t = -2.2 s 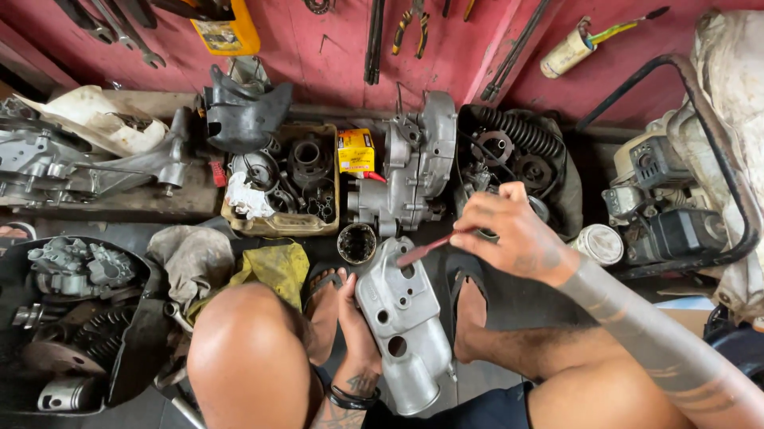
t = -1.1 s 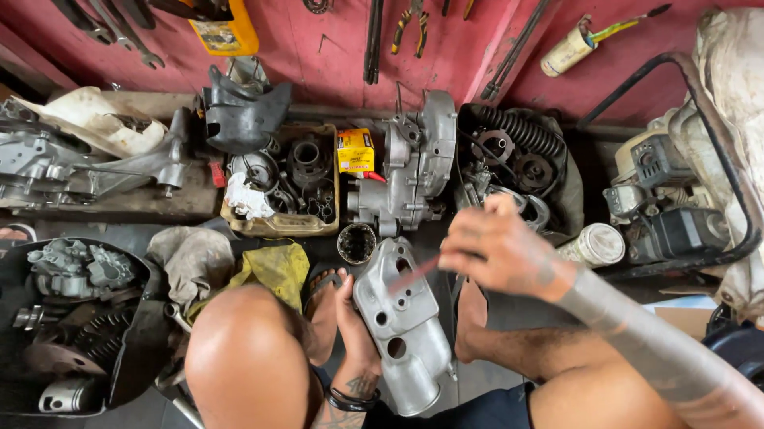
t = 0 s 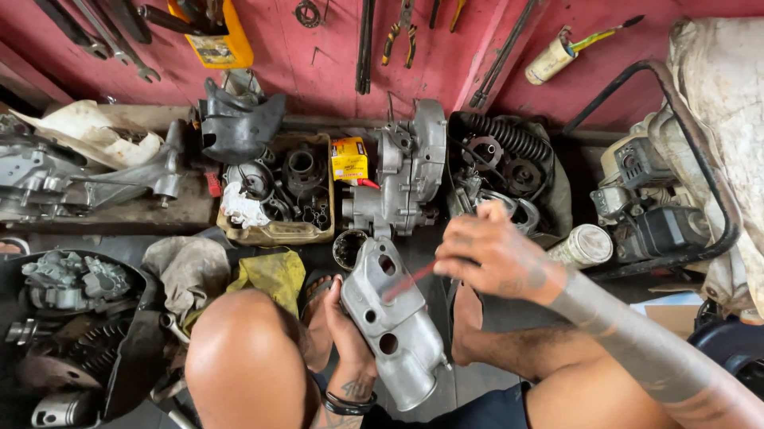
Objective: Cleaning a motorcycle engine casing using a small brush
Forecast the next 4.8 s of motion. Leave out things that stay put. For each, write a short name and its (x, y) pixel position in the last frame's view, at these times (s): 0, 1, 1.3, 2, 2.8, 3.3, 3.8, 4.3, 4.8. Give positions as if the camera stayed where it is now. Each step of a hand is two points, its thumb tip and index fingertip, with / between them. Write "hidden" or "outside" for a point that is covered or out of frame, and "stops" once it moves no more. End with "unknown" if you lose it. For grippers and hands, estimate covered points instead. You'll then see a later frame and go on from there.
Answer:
small red-handled brush: (418, 276) (413, 293) (414, 287) (426, 251) (424, 251) (411, 286) (410, 290) (420, 263) (416, 256)

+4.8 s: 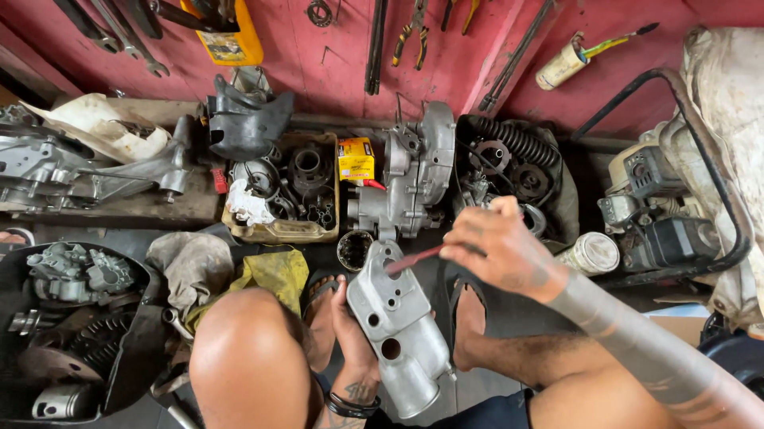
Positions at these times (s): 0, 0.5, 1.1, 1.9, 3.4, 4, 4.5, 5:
silver metal engine casing: (398, 328) (397, 326) (398, 323) (397, 344) (403, 337) (429, 378) (426, 343) (404, 311)
small red-handled brush: (424, 255) (420, 279) (431, 253) (447, 268) (632, 241) (471, 341) (463, 292) (443, 275)
left hand: (341, 285)/(376, 275) (341, 283)/(378, 272) (341, 284)/(377, 269) (335, 302)/(378, 283) (347, 304)/(374, 295) (367, 350)/(405, 331) (367, 322)/(406, 305) (357, 274)/(395, 277)
right hand: (442, 266)/(446, 255) (441, 271)/(446, 262) (453, 261)/(458, 257) (479, 277)/(488, 272) (634, 271)/(639, 257) (507, 333)/(486, 321) (490, 303)/(476, 290) (467, 270)/(460, 262)

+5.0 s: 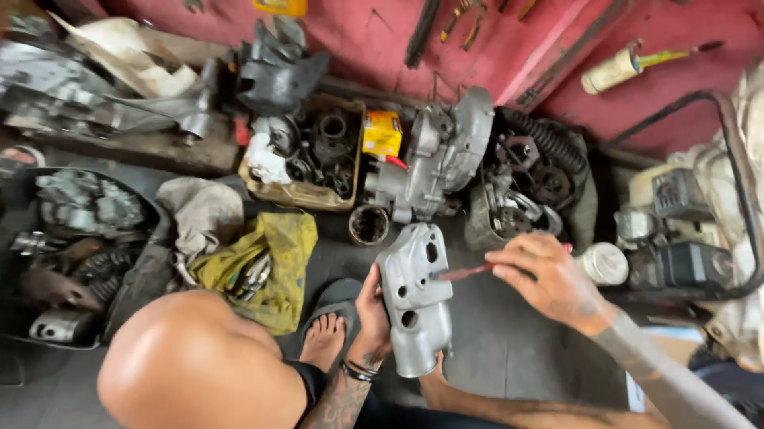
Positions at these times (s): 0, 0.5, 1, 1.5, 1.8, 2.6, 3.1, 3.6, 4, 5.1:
silver metal engine casing: (415, 300) (410, 314) (403, 307) (399, 307) (395, 304) (397, 305) (402, 307) (409, 313) stops
small red-handled brush: (470, 271) (453, 276) (449, 275) (443, 243) (443, 239) (437, 266) (453, 269) (457, 240) (461, 247) (460, 246)
left hand: (371, 259)/(407, 265) (371, 281)/(401, 278) (360, 275)/(393, 272) (357, 275)/(395, 265) (352, 275)/(394, 263) (366, 298)/(366, 285) (365, 275)/(400, 267) (364, 283)/(399, 276) (365, 281)/(400, 273) (362, 271)/(399, 280)
right hand: (496, 268)/(489, 259) (474, 268)/(476, 258) (471, 264)/(469, 256) (462, 251)/(460, 242) (460, 250)/(456, 244) (451, 261)/(455, 262) (478, 265)/(475, 256) (474, 256)/(470, 248) stops

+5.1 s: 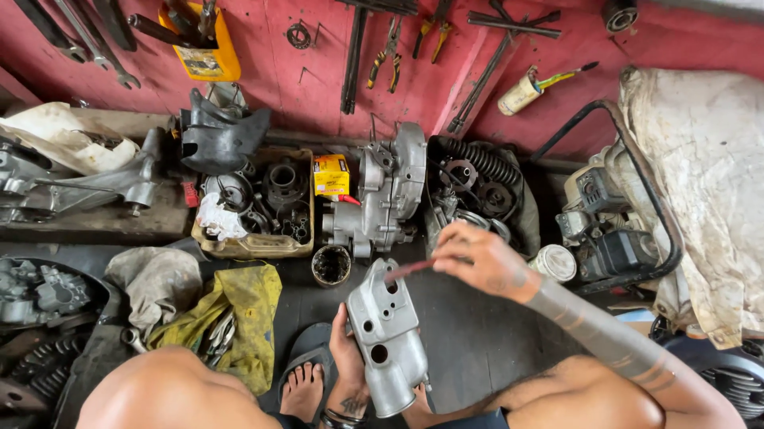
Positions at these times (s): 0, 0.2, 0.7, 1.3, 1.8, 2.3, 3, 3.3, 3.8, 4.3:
small red-handled brush: (421, 265) (412, 291) (420, 271) (417, 268) (406, 266) (401, 286) (409, 261) (409, 262) (406, 292) (405, 286)
left hand: (335, 302)/(373, 307) (334, 304)/(371, 304) (358, 351)/(363, 341) (335, 311)/(368, 299) stops

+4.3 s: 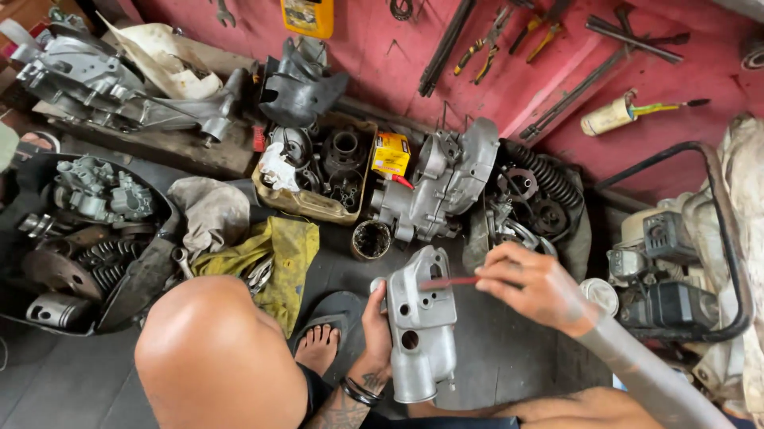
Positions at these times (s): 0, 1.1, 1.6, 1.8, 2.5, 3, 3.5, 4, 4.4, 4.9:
silver metal engine casing: (421, 324) (421, 322) (418, 320) (416, 318) (412, 322) (419, 355) (417, 364) (398, 342) (440, 261) (411, 246)
small red-handled brush: (462, 280) (472, 257) (448, 287) (464, 266) (449, 285) (473, 292) (488, 297) (459, 287) (540, 225) (483, 230)
left hand: (379, 286)/(417, 284) (377, 288)/(415, 289) (373, 285)/(410, 284) (373, 284)/(410, 285) (367, 287)/(400, 286) (375, 311)/(406, 306) (372, 319)/(413, 321) (353, 296)/(387, 299) (405, 206)/(435, 221) (379, 197)/(406, 213)
right hand: (485, 281)/(483, 272) (486, 277)/(483, 268) (477, 281)/(473, 272) (481, 275)/(477, 265) (475, 280)/(471, 270) (493, 292)/(489, 283) (511, 308)/(507, 299) (492, 284)/(490, 273) (527, 238)/(532, 232) (497, 233)/(500, 230)

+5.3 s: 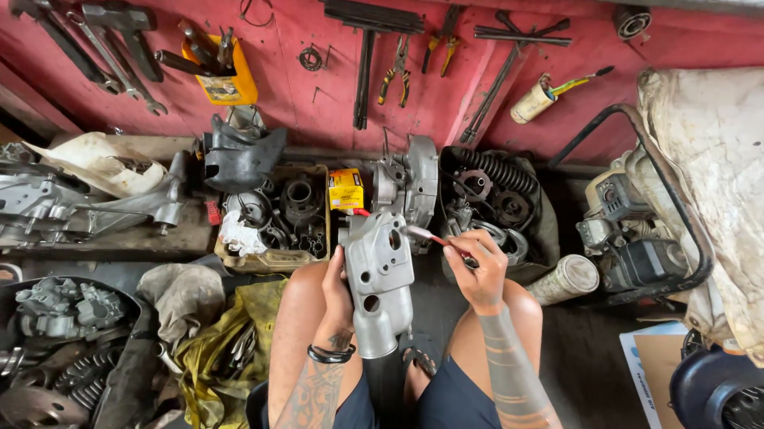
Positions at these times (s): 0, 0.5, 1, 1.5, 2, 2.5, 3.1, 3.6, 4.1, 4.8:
small red-handled brush: (439, 241) (414, 267) (436, 247) (413, 271) (437, 253) (414, 273) (417, 280) (439, 266) (429, 274) (442, 268)
left hand: (331, 248)/(366, 257) (334, 240)/(368, 247) (337, 243)/(367, 248) (334, 240)/(366, 243) (332, 244)/(364, 247) (327, 249)/(360, 251) (327, 256)/(361, 260) (327, 262)/(361, 267) (331, 261)/(365, 268) (321, 263)/(352, 268)
right hand: (440, 251)/(441, 248) (428, 261)/(429, 255) (436, 257)/(439, 252) (426, 267)/(427, 261) (436, 264)/(439, 259) (430, 272)/(433, 267) (435, 275)/(438, 270) (444, 276)/(445, 271) (446, 277)/(449, 273) (458, 277)/(458, 272)

